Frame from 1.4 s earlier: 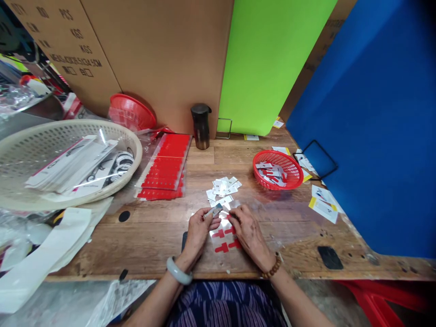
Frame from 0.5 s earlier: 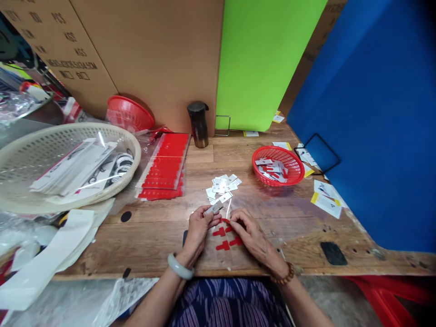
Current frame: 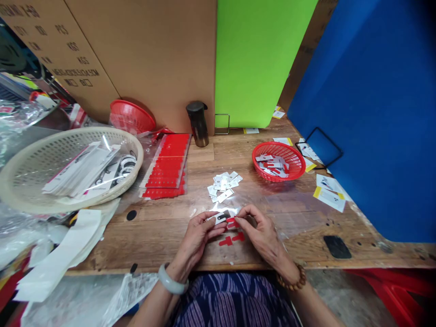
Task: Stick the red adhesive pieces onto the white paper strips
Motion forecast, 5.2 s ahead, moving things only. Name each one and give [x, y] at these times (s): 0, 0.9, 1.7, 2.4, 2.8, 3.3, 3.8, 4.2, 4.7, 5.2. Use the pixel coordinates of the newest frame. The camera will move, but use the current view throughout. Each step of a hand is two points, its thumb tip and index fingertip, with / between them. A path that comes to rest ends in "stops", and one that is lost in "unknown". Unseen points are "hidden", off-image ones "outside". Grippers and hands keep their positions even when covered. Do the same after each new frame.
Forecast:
white paper strip: [220, 217] [222, 225] [223, 224] [223, 222] [222, 223] [216, 222] [217, 223] [217, 225] [217, 226] [221, 231]
red T-shaped adhesive piece: [231, 221] [227, 224] [226, 223] [226, 222] [225, 222] [223, 222] [224, 223] [225, 225] [227, 225] [226, 231]
left hand: [218, 219]/[219, 214] [223, 226]/[223, 218] [223, 223]/[223, 217] [222, 223]/[223, 217] [223, 222]/[223, 217] [225, 223]/[219, 218] [224, 227]/[220, 219] [227, 227]/[221, 220] [224, 230]/[219, 221] [228, 228]/[225, 224]
right hand: [238, 217]/[240, 221] [235, 221]/[234, 225] [235, 221]/[233, 225] [234, 220]/[233, 224] [233, 220]/[232, 224] [230, 223]/[230, 227] [233, 221]/[231, 225] [232, 221]/[232, 225] [234, 213]/[231, 219] [229, 226]/[231, 229]

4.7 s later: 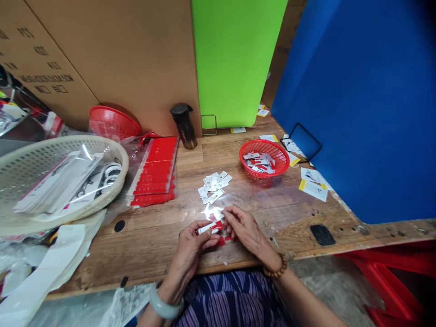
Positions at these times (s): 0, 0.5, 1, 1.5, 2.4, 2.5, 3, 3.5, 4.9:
white paper strip: hidden hidden hidden [217, 187] [214, 222] [215, 221] [217, 227] [213, 221] [214, 221]
left hand: [215, 231]/[210, 223] [218, 228]/[216, 224] [216, 225]/[216, 220] [214, 223]/[214, 221] [216, 226]/[218, 222] [215, 223]/[214, 219] [215, 226]/[214, 232] [215, 223]/[212, 224] [218, 222]/[215, 217]
right hand: [224, 213]/[221, 219] [219, 226]/[221, 229] [224, 185]/[223, 184] [224, 189]/[226, 190] [214, 218]/[218, 216] [215, 222]/[217, 216] [219, 233]/[219, 222] [231, 220]/[230, 210] [239, 245]/[241, 252]

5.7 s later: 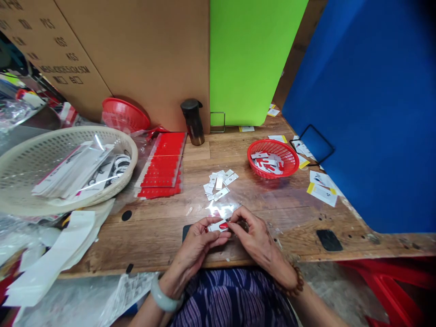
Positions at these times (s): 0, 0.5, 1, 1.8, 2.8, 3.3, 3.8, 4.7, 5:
white paper strip: [217, 226] [218, 226] [218, 226] [217, 225] [214, 226] [213, 224] [211, 226] [202, 230] [204, 229]
red T-shaped adhesive piece: [224, 225] [225, 225] [223, 226] [223, 225] [222, 226] [222, 224] [218, 227] [211, 229] [212, 228]
left hand: [224, 233]/[221, 219] [225, 232]/[222, 218] [223, 234]/[221, 220] [226, 228]/[220, 221] [222, 227]/[216, 221] [222, 226]/[216, 220] [220, 227]/[217, 221] [211, 228]/[209, 224] [212, 228]/[211, 222]
right hand: [232, 223]/[232, 226] [232, 223]/[232, 226] [231, 224]/[231, 227] [230, 225]/[230, 228] [229, 222]/[228, 226] [227, 220]/[225, 223] [221, 222]/[220, 221] [217, 221]/[214, 226] [216, 220]/[216, 226]

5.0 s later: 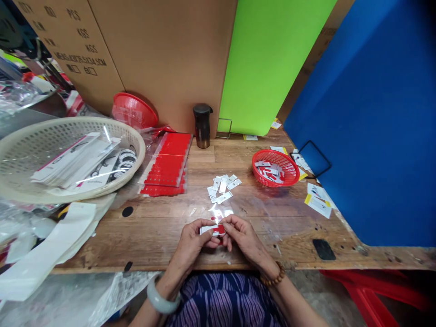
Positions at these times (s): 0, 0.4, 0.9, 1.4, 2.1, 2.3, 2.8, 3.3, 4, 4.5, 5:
white paper strip: [211, 230] [213, 229] [217, 226] [218, 225] [239, 204] [262, 162] hidden hidden hidden hidden hidden
red T-shaped adhesive piece: [219, 230] [222, 230] [225, 227] [225, 226] [243, 206] hidden hidden hidden hidden hidden hidden
white paper strip: hidden hidden hidden [224, 197] [224, 197] [224, 197] [225, 197] [224, 216] [236, 234] [213, 214] [215, 213]
left hand: [219, 230]/[215, 224] [223, 228]/[217, 224] [225, 227]/[222, 223] [226, 225]/[221, 222] [227, 220]/[224, 215] [230, 225]/[226, 219] [230, 227]/[225, 222] [226, 217]/[226, 224] [236, 235]/[237, 241] [215, 218]/[212, 220] [218, 212]/[214, 213]
right hand: [222, 222]/[220, 228] [222, 222]/[222, 229] [228, 231]/[223, 225] [232, 227]/[228, 225] [248, 205]/[249, 208] [254, 186]/[254, 185] [230, 200]/[229, 199] [227, 223]/[230, 226] [239, 231]/[235, 225] [237, 219]/[235, 218] [238, 222]/[234, 223]

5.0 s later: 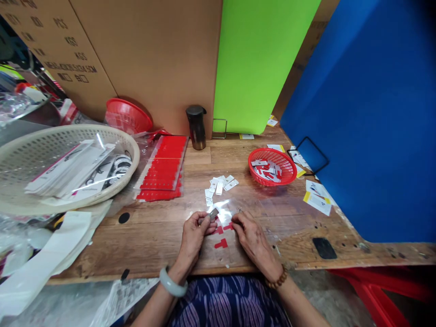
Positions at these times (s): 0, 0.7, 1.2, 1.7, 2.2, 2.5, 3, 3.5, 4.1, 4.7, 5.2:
white paper strip: [211, 216] [215, 218] [215, 219] [215, 218] [218, 223] [219, 228] stops
left hand: [214, 215]/[210, 216] [220, 217]/[217, 217] [220, 217]/[216, 218] [219, 217]/[215, 216] [221, 228]/[217, 219] [225, 237]/[221, 224] [226, 237]/[223, 224] [227, 237]/[223, 225] [226, 229]/[220, 224] [227, 231]/[219, 227] [227, 232]/[221, 227]
right hand: [235, 224]/[231, 225] [236, 225]/[230, 227] [236, 226]/[231, 223] [236, 231]/[236, 236] [238, 226]/[241, 228] [233, 227]/[235, 230] [233, 229]/[234, 232] [232, 229]/[233, 231] [230, 232]/[231, 234] stops

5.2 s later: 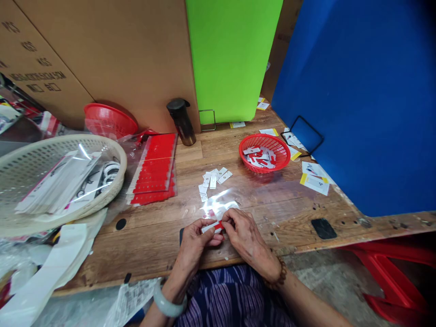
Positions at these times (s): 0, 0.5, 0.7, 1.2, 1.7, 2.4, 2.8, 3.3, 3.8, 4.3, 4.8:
white paper strip: hidden hidden hidden [224, 177] [224, 177] [224, 182] [217, 217] [220, 228] [210, 224] [208, 226] [160, 236]
left hand: [221, 226]/[216, 222] [219, 228]/[214, 223] [221, 229]/[217, 225] [221, 229]/[218, 225] [215, 221]/[214, 215] [215, 221]/[214, 216] [217, 216]/[216, 216] [220, 226]/[218, 225] [215, 223]/[210, 223] [214, 225]/[208, 225] [164, 236]/[161, 234]
right hand: [226, 223]/[224, 227] [233, 212]/[229, 209] [222, 220]/[222, 227] [217, 226]/[221, 231] [232, 174]/[229, 172] [233, 181]/[232, 183] [229, 216]/[225, 223] [228, 230]/[225, 226] [227, 235]/[225, 214] [222, 224]/[225, 226] [185, 247]/[177, 227]

